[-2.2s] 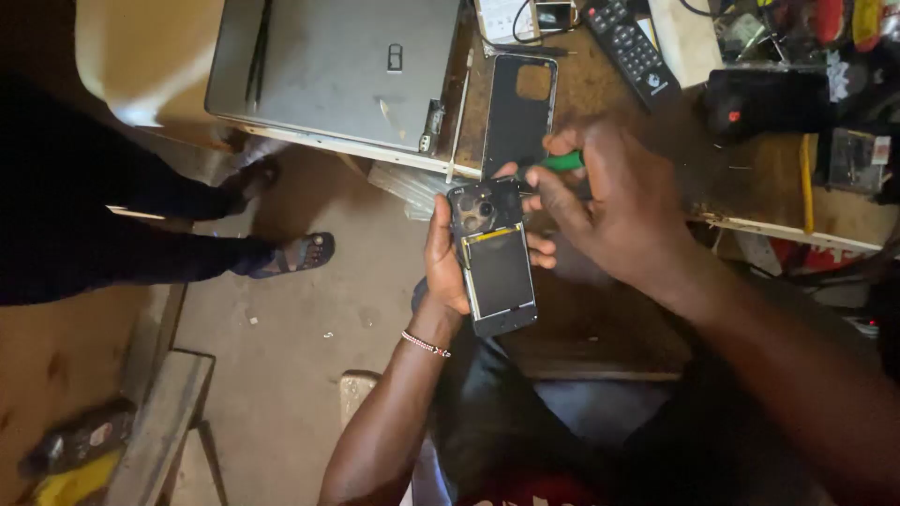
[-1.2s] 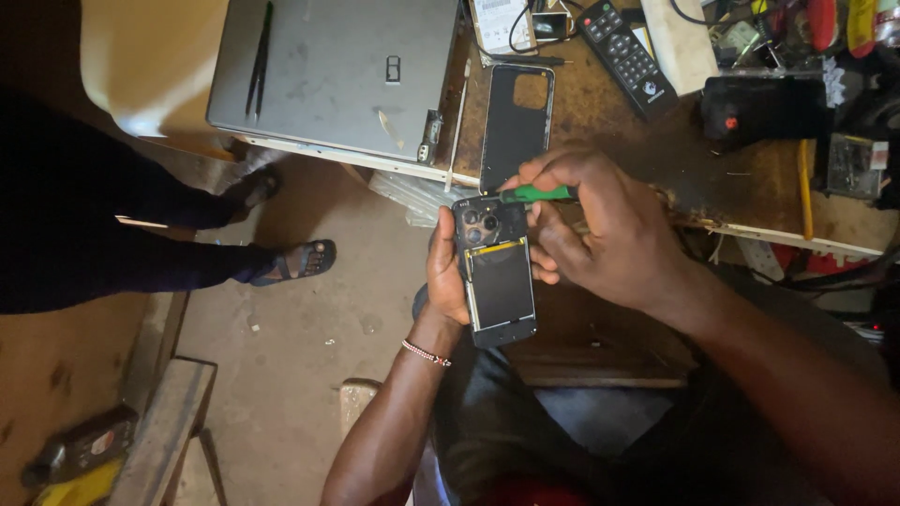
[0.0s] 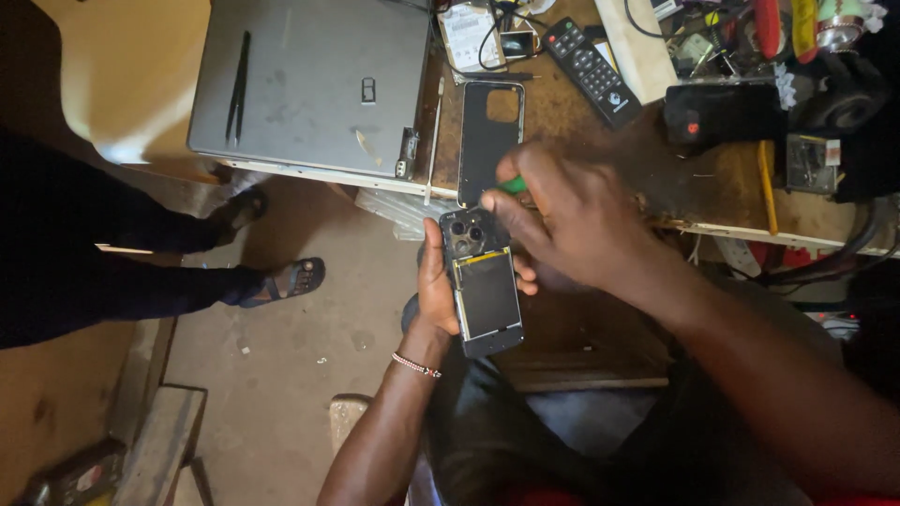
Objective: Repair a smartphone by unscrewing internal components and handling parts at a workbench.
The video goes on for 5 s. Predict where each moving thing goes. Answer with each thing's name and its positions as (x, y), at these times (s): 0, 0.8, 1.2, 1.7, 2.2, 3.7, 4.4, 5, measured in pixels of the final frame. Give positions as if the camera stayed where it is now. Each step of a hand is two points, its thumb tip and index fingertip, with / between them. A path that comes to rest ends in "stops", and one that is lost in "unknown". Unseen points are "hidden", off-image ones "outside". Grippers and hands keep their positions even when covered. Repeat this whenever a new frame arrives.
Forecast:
green screwdriver: (513, 186) (503, 202) (512, 198) (515, 201) (536, 165) (485, 214) (486, 213) (505, 216)
left hand: (423, 225)/(520, 246) (429, 224)/(522, 235) (427, 227)/(525, 254) (424, 222)/(503, 196) (409, 219)/(492, 192) (430, 214)/(500, 186) (431, 216)/(501, 188) (440, 220)/(506, 193)
right hand: (492, 199)/(510, 178) (511, 216)/(497, 186) (482, 211)/(519, 186) (516, 219)/(511, 193) (527, 172)/(541, 167) (500, 222)/(495, 214) (500, 223)/(497, 212) (502, 215)/(518, 208)

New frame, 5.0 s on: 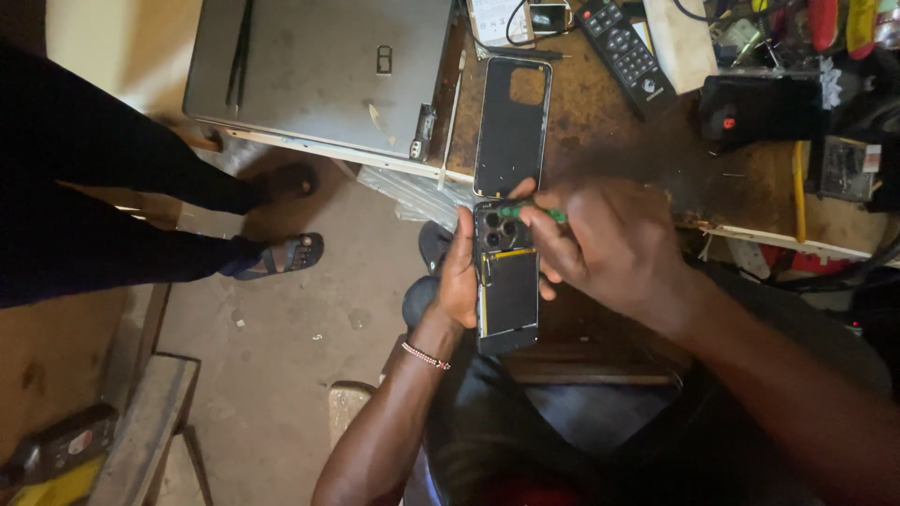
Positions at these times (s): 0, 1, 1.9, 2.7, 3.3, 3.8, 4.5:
left hand: (459, 210)/(531, 184) (470, 219)/(529, 237) (477, 221)/(553, 248) (475, 219)/(559, 241) (474, 214)/(559, 231) (467, 216)/(557, 245) (469, 217)/(552, 229)
right hand: (534, 213)/(552, 206) (503, 225)/(526, 237) (526, 229)/(535, 219) (539, 219)/(544, 204) (534, 218)/(544, 206) (527, 218)/(537, 205) (555, 218)/(548, 194)

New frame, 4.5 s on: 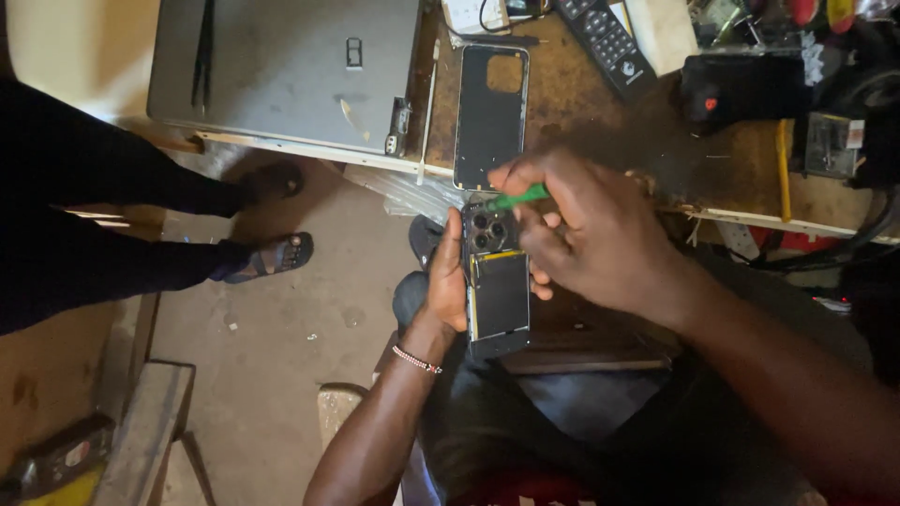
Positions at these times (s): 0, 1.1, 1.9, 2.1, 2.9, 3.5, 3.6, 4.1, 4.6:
opened smartphone with exposed battery: (496, 277) (467, 238) (479, 254) (480, 255) (491, 268) stops
green screwdriver: (523, 197) (517, 167) (508, 213) (507, 214) (515, 211) (518, 213) (515, 215) (503, 222) (491, 229)
left hand: (448, 211)/(532, 221) (400, 184)/(488, 156) (428, 189)/(501, 163) (429, 191)/(502, 165) (443, 203)/(508, 182) (446, 210)/(517, 219) (445, 208)/(513, 190) (447, 210)/(516, 225) (444, 206)/(506, 199)
right hand: (528, 211)/(520, 186) (540, 188)/(524, 162) (499, 221)/(505, 198) (499, 221)/(502, 204) (490, 218)/(515, 201) (504, 220)/(513, 218) (511, 248)/(494, 234) (524, 249)/(498, 228) (503, 239)/(495, 225)

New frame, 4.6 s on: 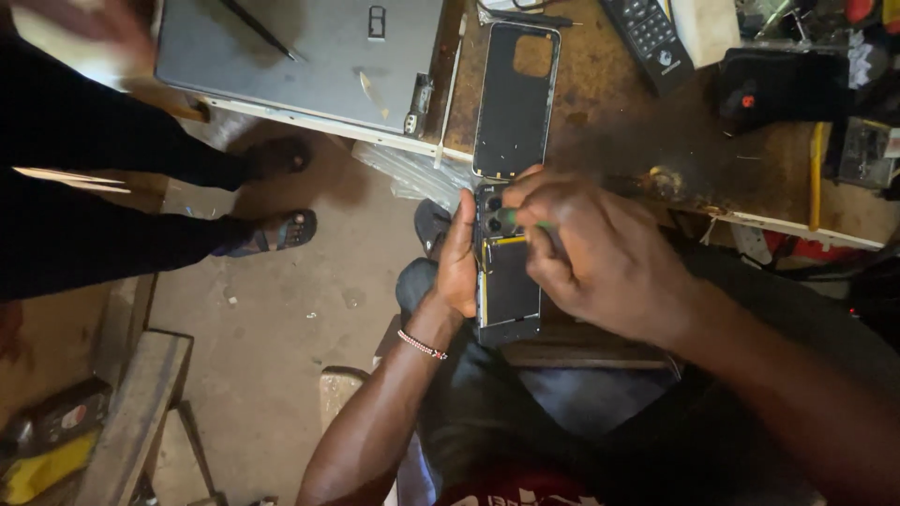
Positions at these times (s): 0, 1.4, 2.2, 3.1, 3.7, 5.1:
opened smartphone with exposed battery: (508, 264) (491, 244) (495, 250) (499, 255) stops
green screwdriver: (523, 219) (549, 220) (586, 186) (594, 185) (574, 184) (579, 177)
left hand: (466, 190)/(531, 187) (432, 174)/(532, 149) (439, 180)/(543, 159) (441, 185)/(545, 164) stops
right hand: (535, 230)/(528, 215) (551, 234)/(557, 206) (600, 208)/(599, 178) (598, 189)/(610, 160) (568, 193)/(595, 177) (578, 194)/(590, 160)

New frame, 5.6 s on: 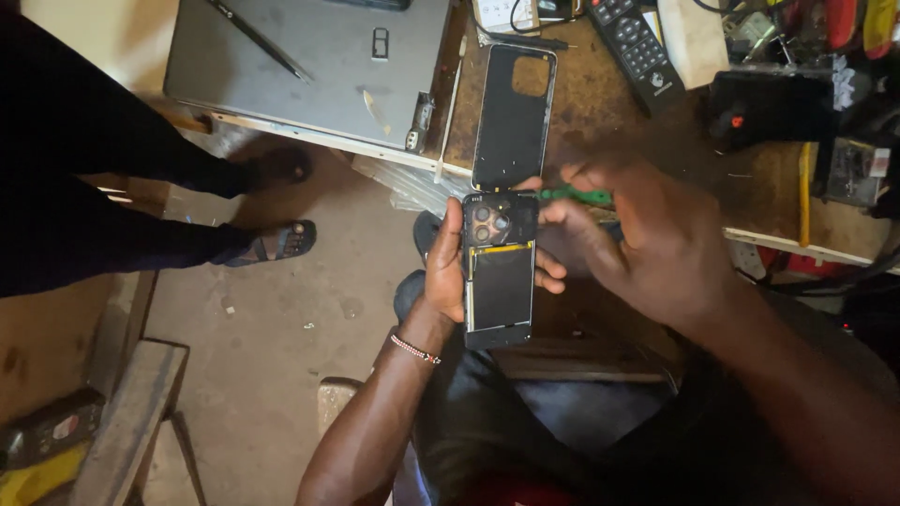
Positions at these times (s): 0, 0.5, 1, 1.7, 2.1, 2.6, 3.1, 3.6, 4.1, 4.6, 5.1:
opened smartphone with exposed battery: (499, 270) (500, 271) (498, 268) (492, 265) (492, 265) (492, 269) (475, 265) (466, 267) (464, 274) (492, 320) (464, 304)
green screwdriver: (577, 195) (583, 188) (582, 183) (574, 181) (566, 185) (566, 181) (647, 110) (621, 112) (600, 113) (584, 114) (584, 114)
pink folded banknote: hidden hidden (267, 52) (267, 52) (267, 52) (267, 52) (267, 52) (267, 52) (267, 52) (267, 52) (407, 88)
left hand: (446, 200)/(540, 183) (448, 203)/(538, 182) (445, 202)/(534, 180) (435, 200)/(521, 173) (435, 198)/(522, 172) (434, 201)/(523, 176) (408, 203)/(505, 170) (392, 205)/(496, 172) (382, 217)/(501, 181) (421, 266)/(529, 239) (389, 262)/(494, 223)
right hand: (555, 214)/(580, 186) (564, 205)/(588, 173) (561, 200)/(589, 162) (572, 190)/(588, 170) (562, 198)/(573, 172) (568, 199)/(586, 167) (657, 115)/(656, 103) (588, 162)/(570, 140) (535, 147)/(532, 128) (406, 150)/(408, 20) (460, 147)/(485, 137)

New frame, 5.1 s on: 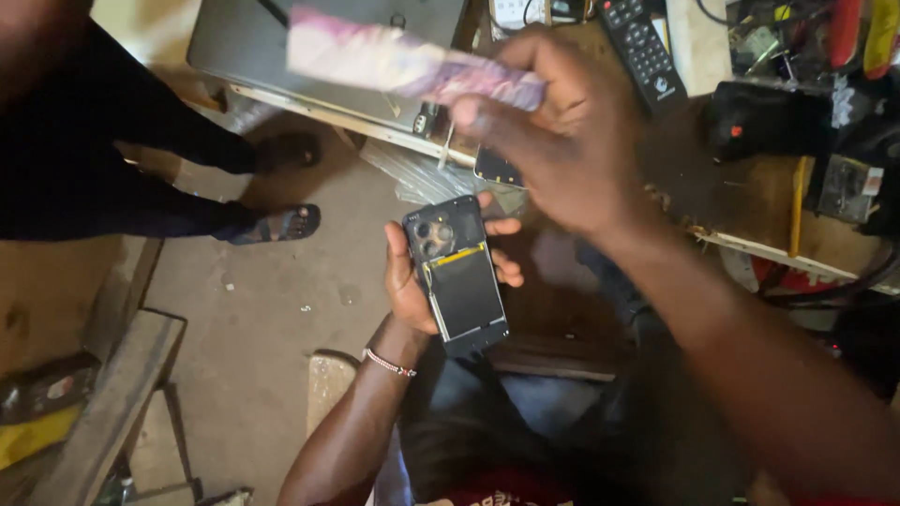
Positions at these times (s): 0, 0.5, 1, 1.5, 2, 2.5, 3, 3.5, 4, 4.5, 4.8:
opened smartphone with exposed battery: (456, 275) (448, 270) (431, 263) (441, 263) (441, 270) (426, 257) (408, 251) (394, 261) (382, 262) (442, 233) (423, 235)
pink folded banknote: (418, 67) (510, 128) (478, 178) (835, 194) (732, 320) (711, 277) (722, 288) (687, 303) hidden hidden hidden
left hand: (387, 229)/(490, 201) (372, 227)/(475, 195) (351, 220)/(459, 184) (365, 219)/(463, 181) (368, 226)/(465, 191) (345, 210)/(448, 174) (326, 211)/(422, 168) (314, 225)/(404, 181) (302, 212)/(387, 176) (372, 192)/(461, 153) (357, 202)/(430, 157)
right hand: (457, 108)/(482, 103) (550, 176)/(529, 173) (490, 233)/(481, 231) (864, 170)/(836, 152) (729, 348)/(718, 351) (685, 309)/(684, 289) (695, 319)/(720, 297) (681, 360)/(694, 363) (667, 311)/(667, 321) (636, 245)/(642, 239) (645, 238)/(650, 233)

